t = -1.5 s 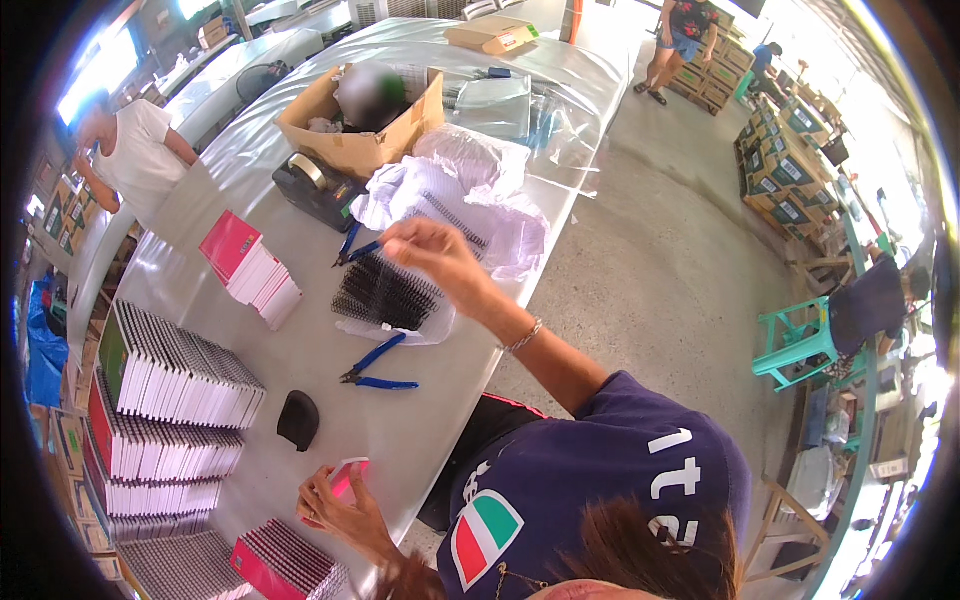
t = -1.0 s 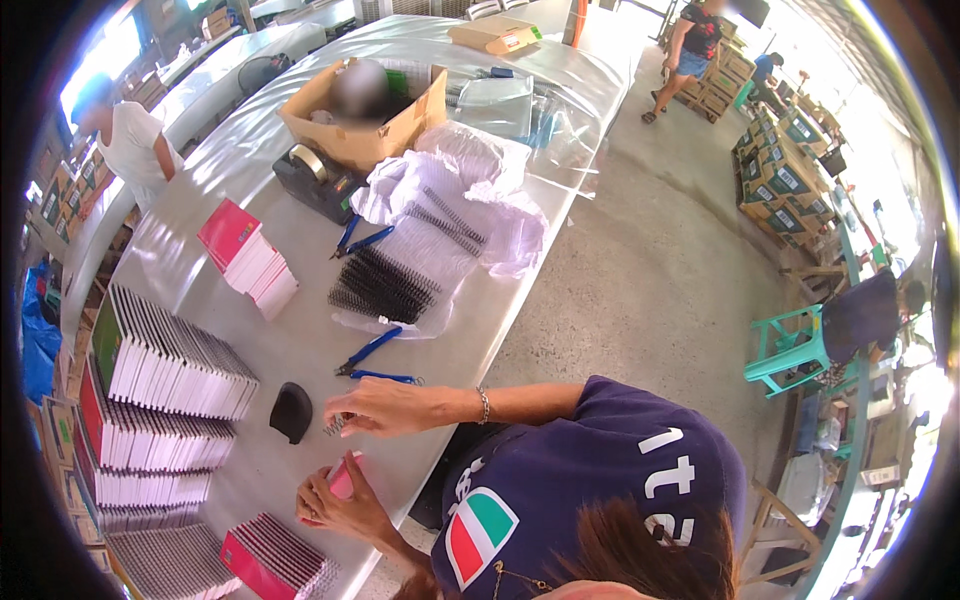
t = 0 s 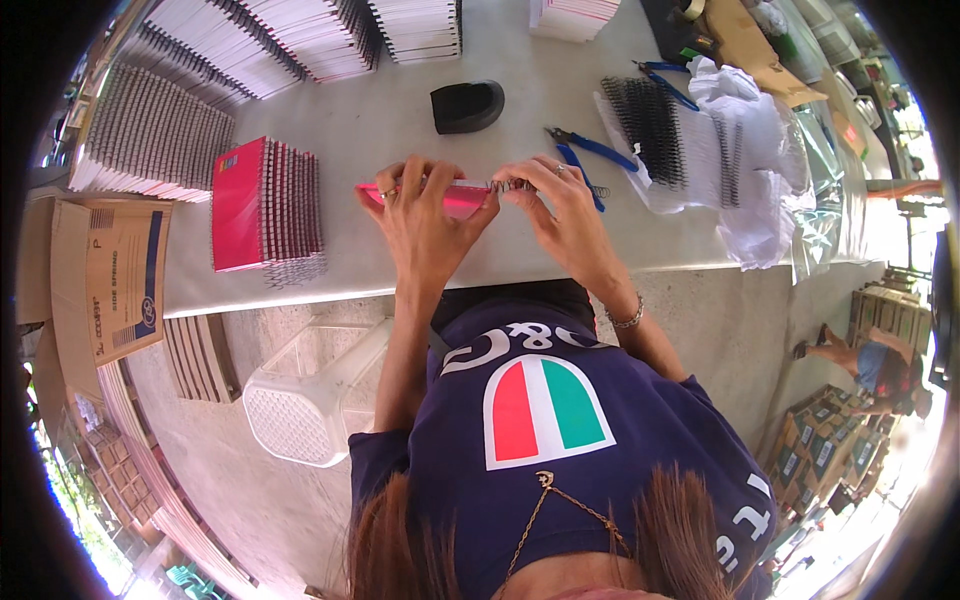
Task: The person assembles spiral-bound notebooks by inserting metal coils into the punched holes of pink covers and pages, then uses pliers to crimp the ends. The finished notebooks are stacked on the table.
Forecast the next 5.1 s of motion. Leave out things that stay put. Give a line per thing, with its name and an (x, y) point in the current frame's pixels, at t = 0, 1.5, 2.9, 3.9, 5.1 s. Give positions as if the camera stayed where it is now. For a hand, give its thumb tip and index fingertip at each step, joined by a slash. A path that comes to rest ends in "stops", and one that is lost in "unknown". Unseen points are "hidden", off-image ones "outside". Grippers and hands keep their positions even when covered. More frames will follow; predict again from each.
pink notebook: (446, 199) (420, 198) (426, 202) (450, 211) (449, 178)
metal spiral coil: (518, 186) (511, 209) (496, 214) (496, 217) (456, 157)
black rounded rubber pad: (466, 106) (456, 103) (454, 174) (450, 190) (453, 131)
blue-handled pliers: (582, 156) (582, 156) (582, 156) (582, 156) (539, 195)
left hand: (484, 197)/(458, 185) (445, 209)/(382, 174) (438, 217)/(367, 162) (468, 225)/(407, 176) (418, 198)/(410, 179)
right hand: (510, 196)/(502, 181) (440, 132)/(455, 83) (468, 166)/(469, 156) (493, 211)/(484, 199) (522, 207)/(527, 168)

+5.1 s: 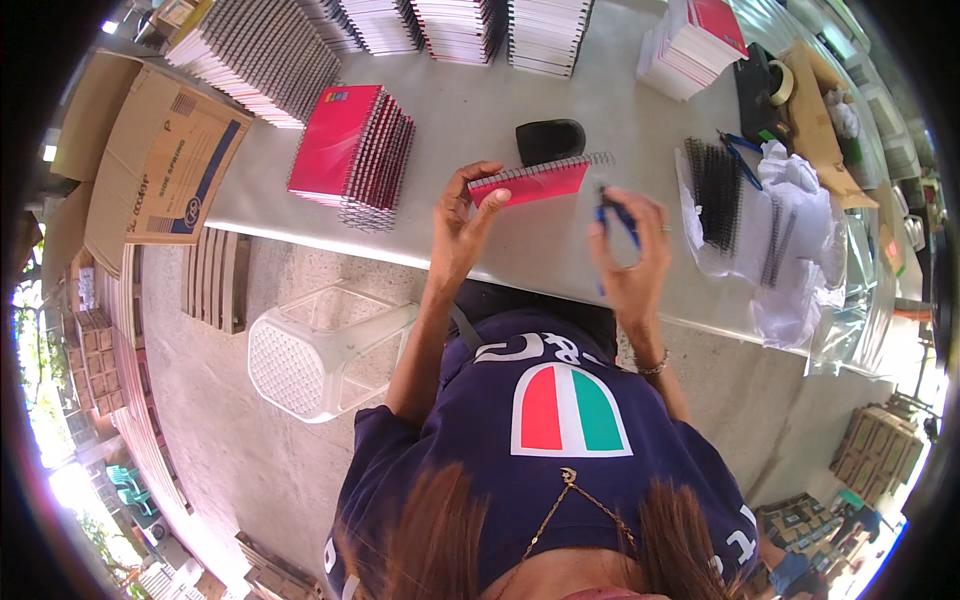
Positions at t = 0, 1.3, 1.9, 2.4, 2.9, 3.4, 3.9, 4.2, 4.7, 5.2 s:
pink notebook: (531, 183) (542, 181) (324, 133) (338, 139) (330, 137) stops
pink notebook: (717, 24) (717, 24) (717, 24) (717, 24) (717, 24) (687, 73) (501, 215) (501, 220) stops
metal spiral coil: (543, 167) (542, 167) (361, 147) (366, 151) (359, 147) stops
metal spiral coil: hidden hidden hidden hidden hidden hidden hidden hidden (769, 243) (786, 232)
blue-handled pliers: (612, 222) (526, 257) (654, 193) stops
left hand: (503, 190)/(498, 172) (488, 211)/(501, 177) (279, 156)/(275, 153) (297, 160)/(294, 163) (279, 183)/(258, 183) (563, 160)/(525, 109) (488, 205)/(496, 191) (513, 223)/(501, 195) (537, 223)/(508, 208) (534, 225)/(507, 208)
right hand: (593, 228)/(609, 195) (528, 220)/(504, 224) (660, 190)/(661, 174) (677, 168)/(679, 152) (731, 30)/(729, 44) (690, 118)/(696, 99) (751, 236)/(773, 232) (766, 259)/(786, 256) (776, 269)/(779, 267) (796, 254)/(800, 253)

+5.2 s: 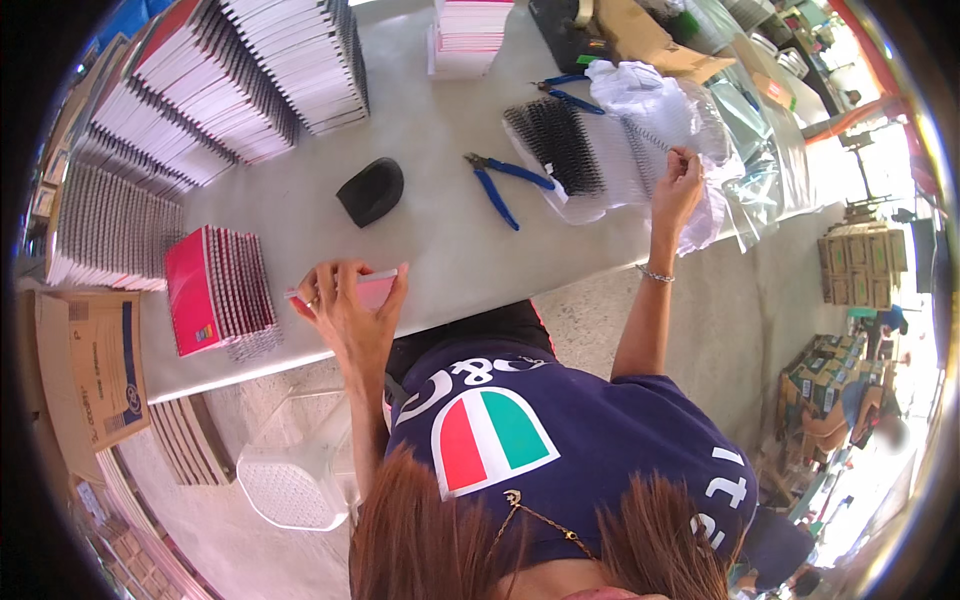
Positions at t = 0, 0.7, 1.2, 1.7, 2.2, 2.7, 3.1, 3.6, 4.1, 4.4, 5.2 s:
pink notebook: (362, 289) (363, 282) (359, 277) (353, 273) (351, 285) (350, 275) (352, 273) (351, 272) (370, 272) (371, 266) (377, 266)
metal spiral coil: (651, 138) (420, 243) (423, 247) (421, 231) (411, 253) (428, 257) (432, 251) (433, 259) (432, 259) (412, 254) (406, 257)
black rounded rubber pad: (370, 190) (370, 190) (370, 190) (370, 190) (370, 190) (382, 184) (420, 222) (409, 213) (419, 222) (404, 234) (400, 229)
left hand: (396, 273)/(365, 272) (405, 263)/(372, 263) (403, 263)/(371, 259) (383, 260)/(362, 248) (383, 272)/(327, 262) (388, 273)/(318, 259) (388, 269)/(322, 256) (385, 269)/(323, 256) (387, 272)/(336, 256) (382, 271)/(333, 243) (378, 272)/(339, 231)
right hand: (672, 153)/(675, 150) (426, 245)/(421, 235) (423, 252)/(416, 246) (402, 245)/(406, 236) (398, 254)/(399, 236) (389, 223)/(376, 180) (440, 217)/(421, 220) (418, 245)/(427, 219) (419, 233)/(440, 216) (450, 238)/(448, 231) (398, 232)/(423, 220)

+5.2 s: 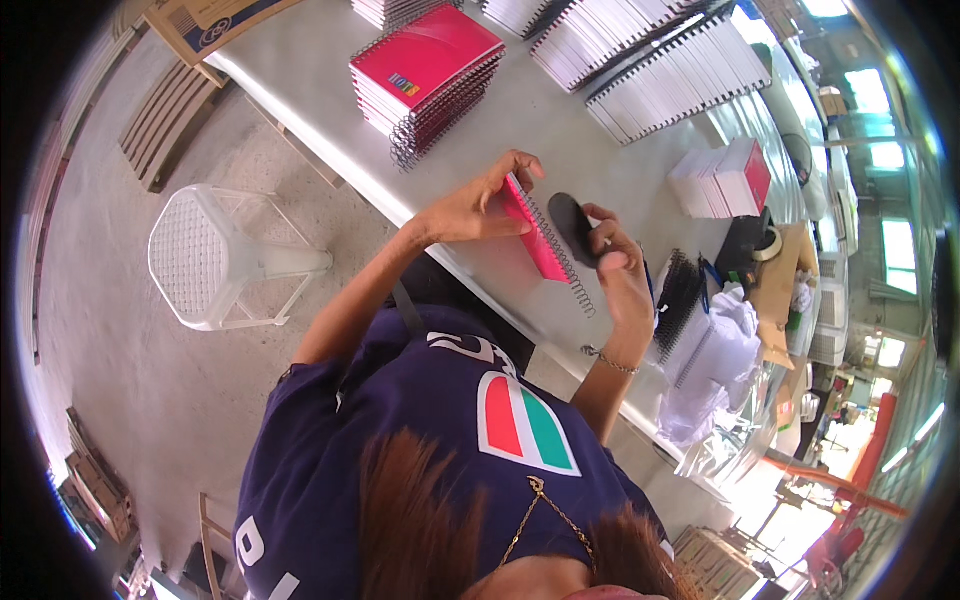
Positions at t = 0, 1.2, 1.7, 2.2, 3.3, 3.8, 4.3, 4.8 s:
pink notebook: (535, 228) (540, 216) (548, 214) (556, 224) (470, 39) (461, 43) stops
metal spiral coil: (554, 247) (560, 210) (557, 201) (559, 205) hidden hidden hidden hidden
black rounded rubber pad: (574, 229) (559, 190) (559, 190) (559, 190) (559, 190) (559, 190) (559, 190) (581, 183)
blue-handled pliers: hidden (577, 271) (510, 243) (544, 274) (643, 260) stops
left hand: (525, 230)/(538, 176) (526, 206)/(528, 192) (504, 205)/(515, 192) (505, 214)/(517, 192) (482, 79)/(491, 27) (470, 108)/(473, 15) (463, 96)/outside (552, 210)/(574, 179)
right hand: (595, 237)/(591, 244) (560, 268)/(589, 242) (496, 255)/(518, 224) (567, 257)/(541, 243) (628, 259)/(645, 246) (625, 257)/(643, 244) (703, 225)/(713, 220) (747, 176)/(740, 177)

